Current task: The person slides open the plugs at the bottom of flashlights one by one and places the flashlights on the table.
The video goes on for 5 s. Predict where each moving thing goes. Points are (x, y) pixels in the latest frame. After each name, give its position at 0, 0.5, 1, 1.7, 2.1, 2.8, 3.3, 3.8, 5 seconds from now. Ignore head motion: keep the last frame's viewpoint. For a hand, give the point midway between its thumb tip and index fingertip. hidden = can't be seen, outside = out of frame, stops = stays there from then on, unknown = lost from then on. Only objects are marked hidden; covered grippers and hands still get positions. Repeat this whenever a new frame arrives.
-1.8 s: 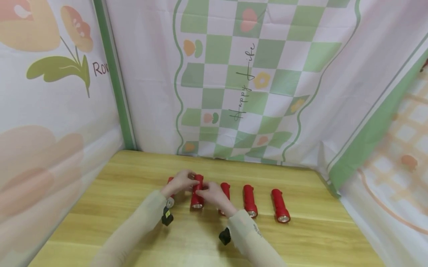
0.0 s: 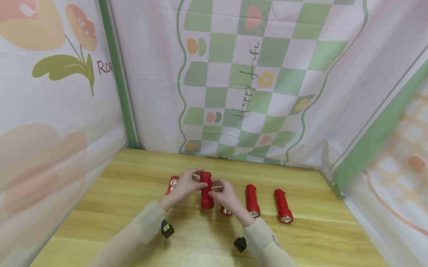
red flashlight: (207, 191) (210, 193) (211, 192) (212, 193) stops

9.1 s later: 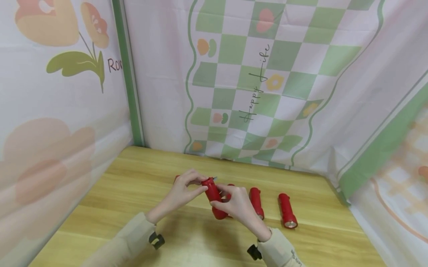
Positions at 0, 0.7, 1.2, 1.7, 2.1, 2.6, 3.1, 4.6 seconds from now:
red flashlight: (215, 198) (214, 197) (213, 197) (212, 196) (212, 194) (210, 191) (208, 190) (204, 192)
left hand: (217, 185) (217, 183) (217, 181) (217, 178) (217, 178) (216, 174) (216, 173) (213, 176)

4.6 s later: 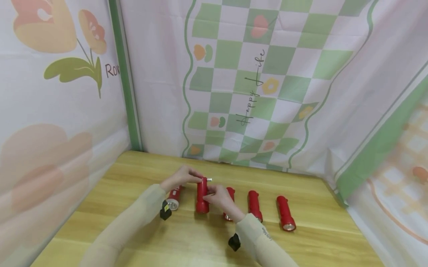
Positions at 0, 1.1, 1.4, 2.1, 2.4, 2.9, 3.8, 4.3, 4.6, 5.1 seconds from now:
left hand: (211, 179) (210, 182) (210, 183) (209, 185) (209, 185) (210, 185) (225, 180) (233, 183) (234, 185) (237, 188)
right hand: (212, 194) (211, 195) (210, 197) (209, 198) (210, 197) (213, 196) (231, 188) (238, 189) (240, 191) (243, 196)

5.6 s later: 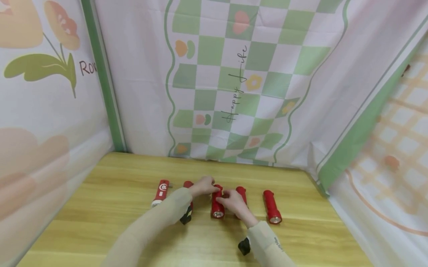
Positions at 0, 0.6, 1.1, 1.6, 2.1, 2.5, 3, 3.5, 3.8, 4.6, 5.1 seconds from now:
left hand: (225, 189) (226, 191) (226, 190) (228, 187) (227, 184) (226, 183) (227, 181) (226, 181) (226, 180) (224, 182) (223, 185)

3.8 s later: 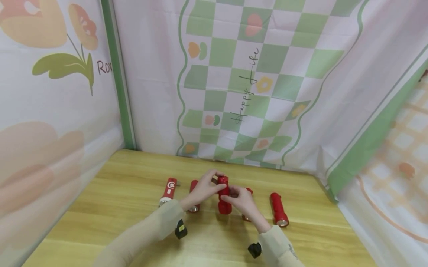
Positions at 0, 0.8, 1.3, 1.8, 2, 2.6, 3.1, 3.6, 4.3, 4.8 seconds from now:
left hand: (234, 180) (232, 182) (230, 185) (228, 188) (227, 188) (228, 189) (229, 189) stops

